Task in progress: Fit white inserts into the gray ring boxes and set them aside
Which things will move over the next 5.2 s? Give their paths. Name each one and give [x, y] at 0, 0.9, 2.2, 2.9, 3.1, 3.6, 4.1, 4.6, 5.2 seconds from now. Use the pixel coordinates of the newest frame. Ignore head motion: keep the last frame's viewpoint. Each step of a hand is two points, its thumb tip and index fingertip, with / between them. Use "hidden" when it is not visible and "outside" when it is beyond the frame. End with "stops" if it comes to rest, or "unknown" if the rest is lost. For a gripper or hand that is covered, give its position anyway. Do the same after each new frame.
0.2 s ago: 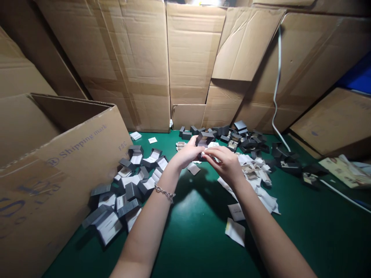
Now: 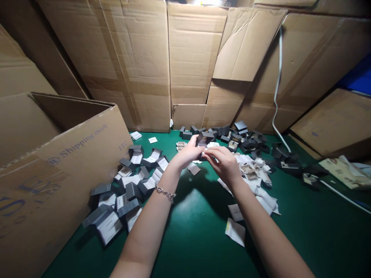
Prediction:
gray ring box: [202, 141] [203, 148] [213, 153] [212, 152] [213, 152] [213, 151] [216, 149] [216, 149] [210, 149]
white lid liner insert: [205, 149] [205, 145] [214, 150] hidden hidden hidden hidden hidden hidden
left hand: [207, 149]/[205, 137] [204, 141]/[202, 135] [206, 148]/[213, 143] [216, 155]/[214, 156] [214, 154]/[214, 155] [214, 152]/[215, 153] [211, 152]/[214, 151] [213, 152]/[217, 151] [212, 151]/[211, 155]
right hand: [205, 154]/[203, 155] [211, 152]/[204, 147] [223, 144]/[218, 135] [218, 148]/[213, 148] [219, 148]/[214, 150] [219, 148]/[217, 150] [221, 149]/[223, 152] [220, 150]/[222, 146] [220, 148]/[215, 148]

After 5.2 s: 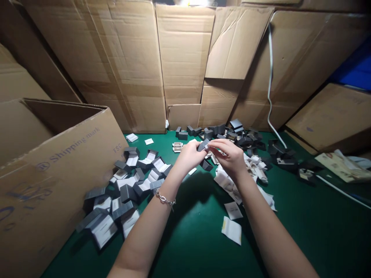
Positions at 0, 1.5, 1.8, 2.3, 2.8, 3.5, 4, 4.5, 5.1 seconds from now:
gray ring box: [203, 148] [203, 144] [204, 147] [206, 148] [206, 137] [211, 140] [211, 144] [212, 152] [209, 150]
white lid liner insert: hidden hidden hidden hidden [210, 137] hidden hidden [213, 144] [210, 143]
left hand: [206, 150]/[205, 154] [202, 147]/[204, 144] [203, 150]/[206, 150] [206, 151]/[207, 153] [207, 146]/[201, 128] [210, 149]/[210, 131] [212, 148]/[214, 135] [211, 150]/[215, 140] [209, 150]/[213, 143]
right hand: [213, 147]/[208, 147] [207, 145]/[210, 151] [209, 146]/[211, 151] [209, 145]/[213, 147] [205, 147]/[218, 134] [211, 144]/[215, 135] [213, 145]/[214, 142] [218, 140]/[219, 142] [213, 146]/[209, 140]

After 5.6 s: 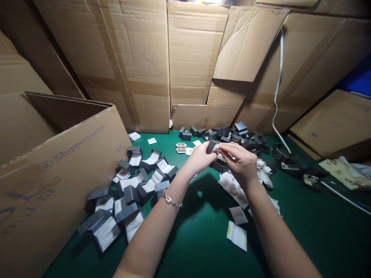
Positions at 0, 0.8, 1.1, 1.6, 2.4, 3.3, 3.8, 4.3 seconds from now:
gray ring box: [216, 155] [220, 155] [220, 156] [219, 158] [217, 160] [220, 162] [225, 164] [219, 166]
white lid liner insert: [219, 146] [219, 146] [219, 146] [219, 149] [214, 157] [219, 159] [223, 155] [218, 155]
left hand: [216, 154]/[217, 152] [223, 153]/[223, 146] [222, 153]/[222, 146] [223, 156]/[223, 144] [218, 149]/[215, 146] [223, 149]/[222, 145] [230, 152]/[227, 147] [227, 160]/[223, 156]
right hand: [222, 150]/[215, 148] [225, 148]/[222, 145] [227, 147]/[223, 144] [225, 148]/[222, 149] [219, 149]/[217, 150] [223, 149]/[223, 152] [229, 148]/[234, 149] [219, 151]/[215, 145]

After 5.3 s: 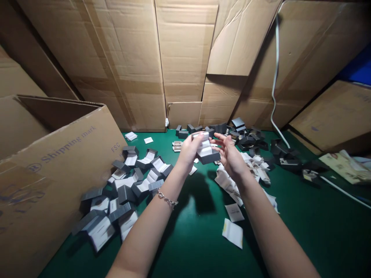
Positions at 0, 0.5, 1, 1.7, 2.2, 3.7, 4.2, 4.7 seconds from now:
gray ring box: [206, 149] [214, 141] [218, 144] [186, 133] [189, 133] [197, 136] stops
white lid liner insert: [204, 144] [206, 141] [208, 146] [186, 130] [187, 129] [196, 133] stops
left hand: [204, 133]/[205, 133] [208, 143]/[207, 144] [218, 155]/[213, 152] [187, 134]/[188, 134] [189, 133]/[189, 134] [196, 139]/[197, 140] stops
right hand: [227, 132]/[212, 134] [215, 141]/[220, 131] [217, 142]/[219, 134] [215, 154]/[214, 159] [212, 178]/[214, 175] [213, 178]/[213, 173] [215, 170]/[213, 163] [206, 174]/[210, 170]

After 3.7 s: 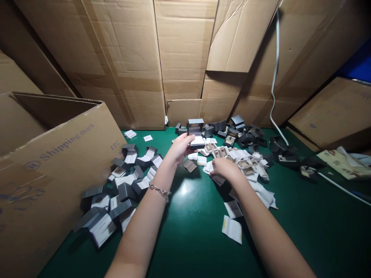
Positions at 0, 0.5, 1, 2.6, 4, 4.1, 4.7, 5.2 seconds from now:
gray ring box: [197, 134] [196, 134] [197, 135] [211, 145] [213, 149] [214, 149] [208, 152] [202, 139]
white lid liner insert: [195, 130] [195, 130] [196, 131] hidden [214, 145] [213, 145] [207, 140] [202, 136]
white ring pad insert: [208, 168] [208, 168] [204, 165] [216, 147] [212, 154] [212, 155] [211, 149] [210, 143]
left hand: [196, 136]/[197, 137] [195, 138]/[196, 137] [197, 139]/[198, 138] [216, 155]/[210, 146] [223, 160]/[214, 144] [222, 162]/[213, 145] [209, 167]/[212, 152] [209, 150]/[199, 128]
right hand: [212, 175]/[213, 170] [214, 167]/[213, 160] [206, 171]/[210, 167] [216, 150]/[218, 155] [214, 151]/[214, 135] [213, 152]/[211, 138] [206, 155]/[201, 144] [210, 144]/[209, 142]

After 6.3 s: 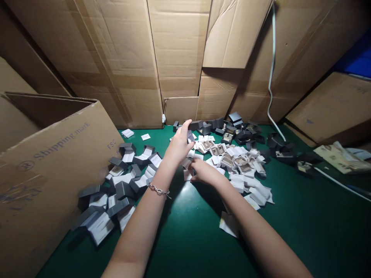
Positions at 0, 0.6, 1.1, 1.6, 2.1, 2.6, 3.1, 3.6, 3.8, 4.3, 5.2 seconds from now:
gray ring box: [190, 137] [181, 135] [203, 145] [211, 146] [205, 149] [163, 131] [138, 138] stops
white ring pad insert: [215, 151] [212, 147] [210, 145] [210, 153] [201, 159] [161, 131] [135, 141] stops
left hand: [192, 143]/[192, 121] [193, 146]/[182, 130] [211, 155]/[201, 137] [217, 160]/[212, 140] [198, 154]/[192, 137] [231, 190]/[222, 144] [227, 180]/[218, 139] [243, 170]/[242, 157] [212, 167]/[212, 168] [199, 173]/[202, 179] [210, 185]/[214, 183]
right hand: [192, 182]/[189, 174] [212, 150]/[211, 149] [208, 143]/[208, 146] [210, 141]/[211, 139] [207, 147]/[203, 144] [172, 127]/[170, 118] [145, 127]/[152, 116] [252, 159]/[255, 154] [258, 167]/[255, 160] [238, 183]/[230, 188] [255, 176]/[248, 180]

